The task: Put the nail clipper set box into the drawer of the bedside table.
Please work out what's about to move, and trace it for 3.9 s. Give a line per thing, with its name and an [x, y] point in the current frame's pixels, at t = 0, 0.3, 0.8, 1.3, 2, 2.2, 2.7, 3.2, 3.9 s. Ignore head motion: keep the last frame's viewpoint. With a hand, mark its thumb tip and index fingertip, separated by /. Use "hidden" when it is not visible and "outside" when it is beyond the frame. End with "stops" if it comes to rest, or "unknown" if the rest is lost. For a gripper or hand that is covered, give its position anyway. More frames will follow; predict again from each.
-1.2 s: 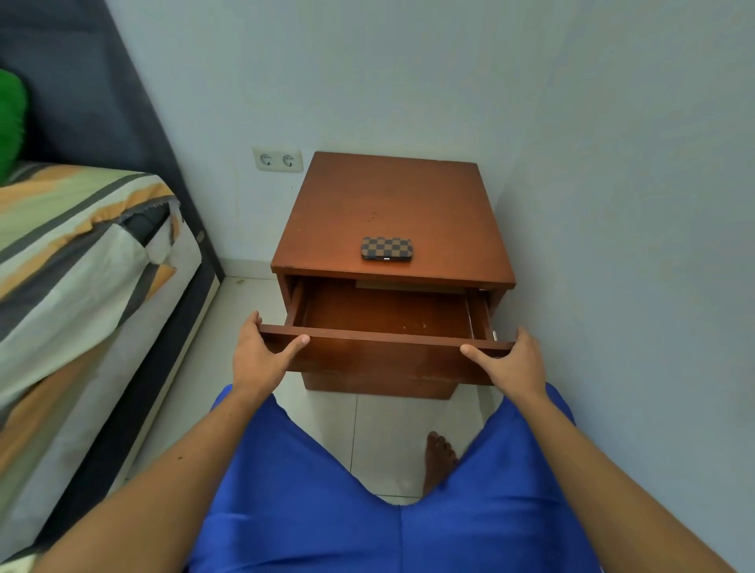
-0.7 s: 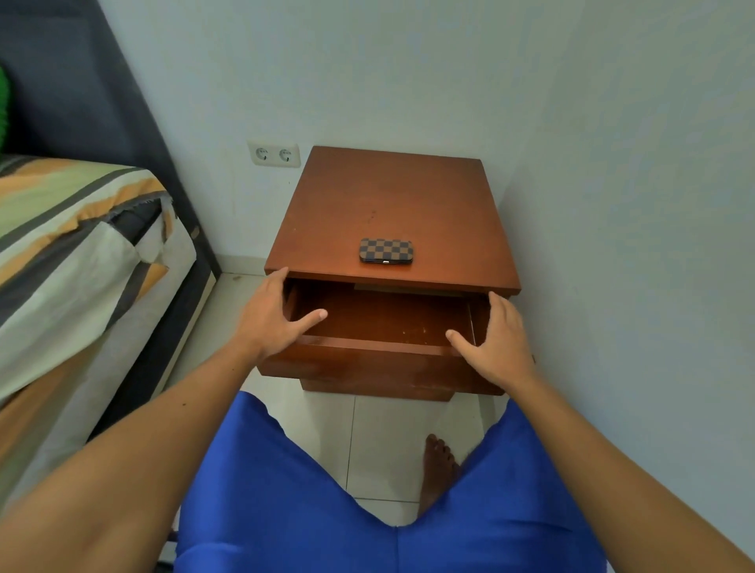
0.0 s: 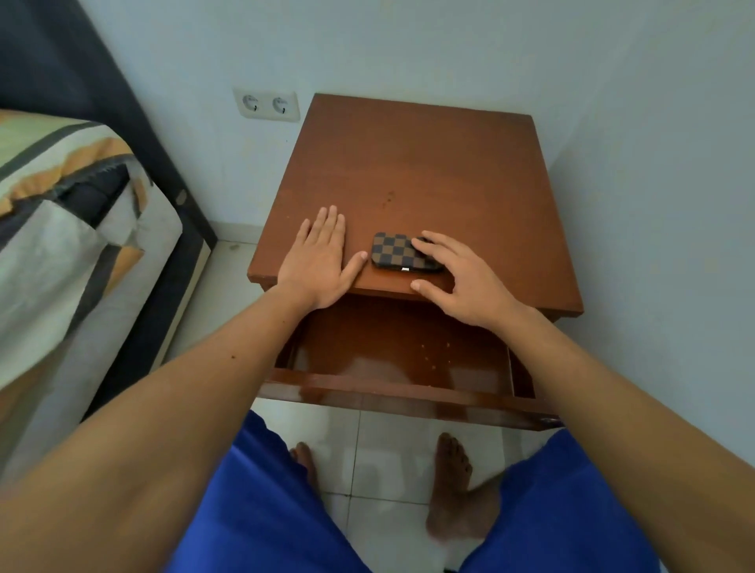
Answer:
checkered nail clipper set box: [407, 252] [407, 269] [420, 348] [405, 345] [395, 357] [395, 357] [397, 352] [397, 352] hidden
brown wooden drawer: [403, 386] [403, 386] [403, 386] [403, 386] [403, 386] [403, 386] [398, 398] [405, 371] [401, 321]
left hand: [364, 248]/[339, 212] [362, 251]/[340, 213] [364, 256]/[340, 219] [364, 255]/[340, 219] [363, 256]/[339, 219] [364, 256]/[340, 219] [370, 263]/[342, 220] [374, 269]/[348, 223] [369, 265]/[346, 223]
right hand: [415, 282]/[416, 239] [421, 306]/[419, 262] [441, 350]/[432, 328] [426, 354]/[413, 332] [416, 388]/[408, 356] [418, 388]/[409, 355] [437, 406]/[432, 314] [438, 386]/[457, 279] [431, 311]/[458, 286]

